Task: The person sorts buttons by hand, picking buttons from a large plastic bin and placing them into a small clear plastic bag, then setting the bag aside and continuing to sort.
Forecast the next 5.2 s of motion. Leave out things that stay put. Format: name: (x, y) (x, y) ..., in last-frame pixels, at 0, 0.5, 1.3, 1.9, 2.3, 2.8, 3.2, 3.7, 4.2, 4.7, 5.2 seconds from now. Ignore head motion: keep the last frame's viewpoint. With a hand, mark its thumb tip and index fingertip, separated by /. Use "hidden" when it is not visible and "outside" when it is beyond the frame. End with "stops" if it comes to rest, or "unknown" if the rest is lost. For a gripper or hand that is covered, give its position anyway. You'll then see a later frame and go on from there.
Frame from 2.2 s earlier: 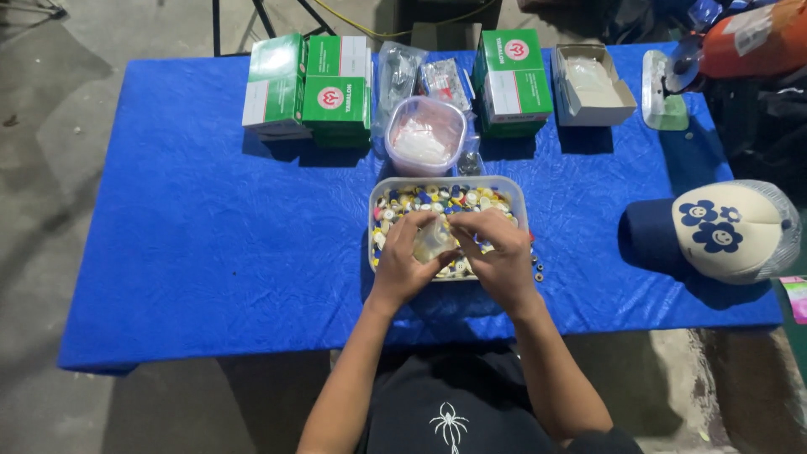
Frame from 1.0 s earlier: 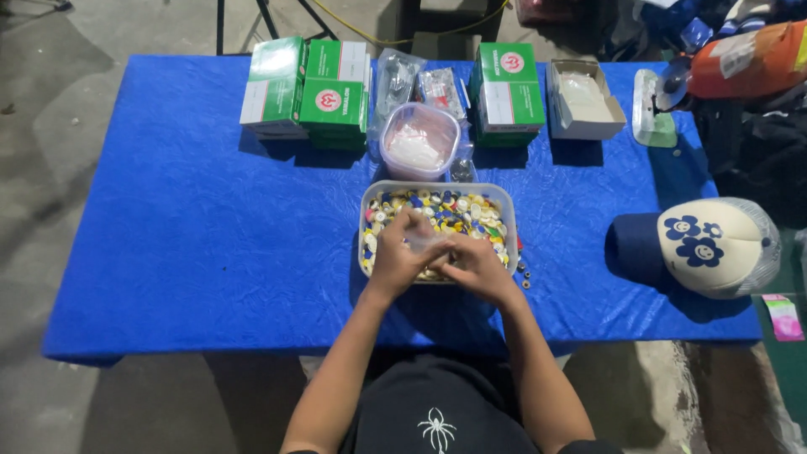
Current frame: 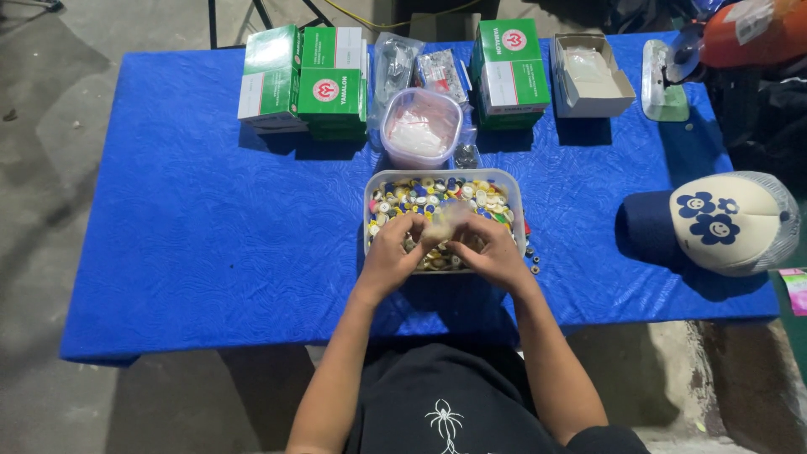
small clear plastic bag of cream buttons: (446, 223) (440, 217) (411, 206) (416, 209) (414, 217) (418, 219) (426, 226) (429, 227) (433, 231) (431, 232) (409, 223)
left hand: (439, 238)/(429, 232) (441, 243)/(432, 229) (421, 224)/(411, 223) (419, 227)/(410, 196) (440, 228)/(412, 218) (436, 225)/(418, 205) (449, 241)/(419, 209) (449, 243)/(427, 207) (452, 246)/(435, 212) (448, 247)/(430, 209) (433, 228)/(405, 219)
right hand: (441, 246)/(450, 243) (446, 239)/(444, 233) (464, 219)/(464, 217) (453, 234)/(445, 225) (455, 220)/(449, 213) (455, 227)/(452, 219) (463, 223)/(449, 209) (466, 225)/(456, 192) (457, 221)/(469, 210) (448, 218)/(443, 213) (436, 240)/(439, 210)

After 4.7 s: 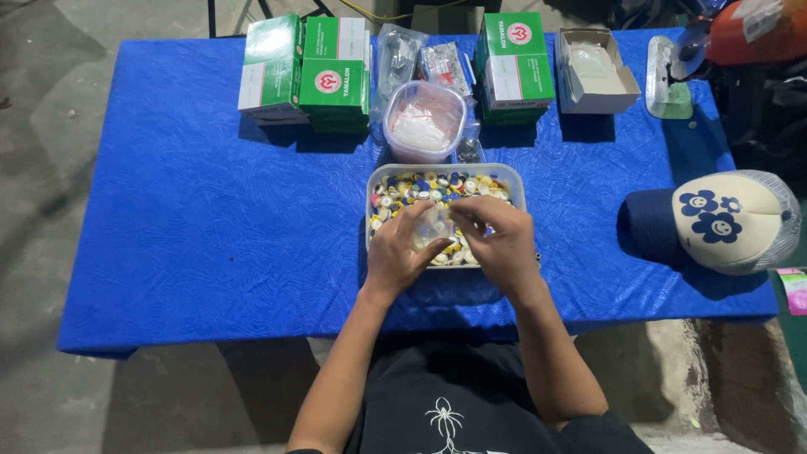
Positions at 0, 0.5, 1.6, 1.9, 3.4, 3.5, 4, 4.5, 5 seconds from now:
small clear plastic bag of cream buttons: (432, 227) (411, 218) (435, 219) (441, 215) (434, 220) (432, 224) (422, 206) (420, 210) (434, 219)
left hand: (450, 243)/(431, 204) (435, 223)/(407, 214) (444, 243)/(434, 223) (448, 250)/(435, 232) (441, 236)/(428, 232) (439, 233)/(428, 224) (430, 222)/(417, 197) (426, 225)/(402, 184) (431, 244)/(423, 192)
right hand: (450, 213)/(446, 208) (438, 235)/(441, 205) (442, 240)/(442, 230) (451, 237)/(450, 232) (444, 240)/(441, 225) (449, 234)/(446, 222) (456, 226)/(455, 218) (447, 226)/(451, 218) (445, 198)/(443, 190)

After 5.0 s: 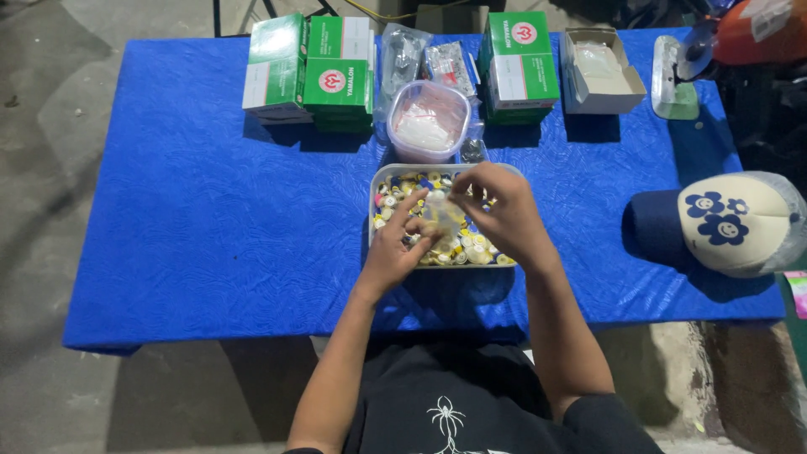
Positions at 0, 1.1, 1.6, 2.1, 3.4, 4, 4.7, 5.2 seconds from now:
small clear plastic bag of cream buttons: (439, 217) (311, 136) (291, 120) (417, 201) (430, 210) (434, 215) (420, 213) (385, 187)
left hand: (435, 242)/(428, 189) (321, 151)/(310, 142) (296, 130)/(279, 116) (428, 214)/(411, 178) (435, 226)/(430, 202) (436, 234)/(434, 202) (436, 228)/(429, 209) (393, 190)/(386, 179)
right hand: (450, 196)/(448, 187) (461, 225)/(461, 221) (459, 224)/(461, 221) (447, 201)/(445, 196) (466, 253)/(464, 242) (477, 197)/(479, 191) (445, 215)/(445, 189) (446, 220)/(450, 204)

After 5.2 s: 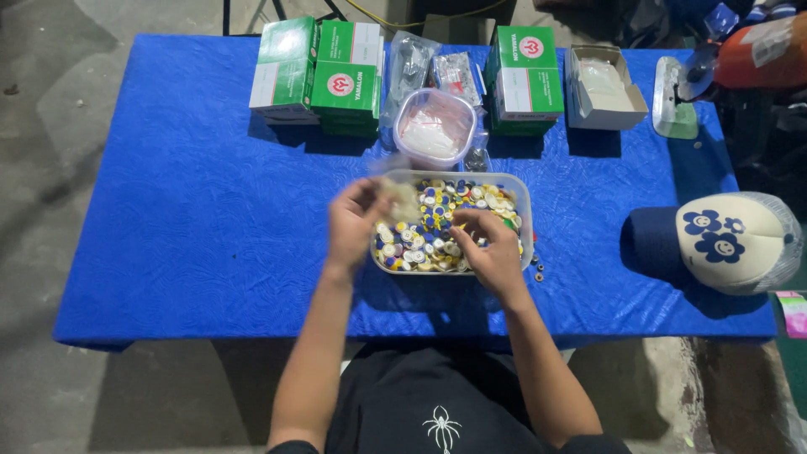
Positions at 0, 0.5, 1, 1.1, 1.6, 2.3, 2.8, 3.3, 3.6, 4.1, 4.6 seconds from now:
small clear plastic bag of cream buttons: (396, 194) (352, 129) (362, 124) (361, 123) (360, 122) (370, 126) stops
small empty clear plastic bag: hidden hidden hidden hidden hidden hidden (441, 139) (439, 138) (447, 238) (443, 249) (446, 246)
left hand: (397, 197)/(391, 185) (351, 138)/(344, 123) (357, 132)/(350, 119) (355, 131)/(347, 118) (353, 131)/(339, 116) (391, 136)/(384, 127) (434, 157)/(444, 137) (440, 141)/(440, 137) (439, 224)/(443, 217) (438, 233)/(430, 207) (440, 233)/(438, 215)
right hand: (449, 229)/(454, 213) (450, 242)/(452, 237) (452, 242)/(453, 238) (451, 242)/(453, 237) (451, 243)/(452, 238) (471, 232)/(470, 227) (479, 220)/(481, 215) (474, 222)/(479, 214) (468, 234)/(486, 201) (463, 235)/(455, 225) (447, 239)/(450, 237)

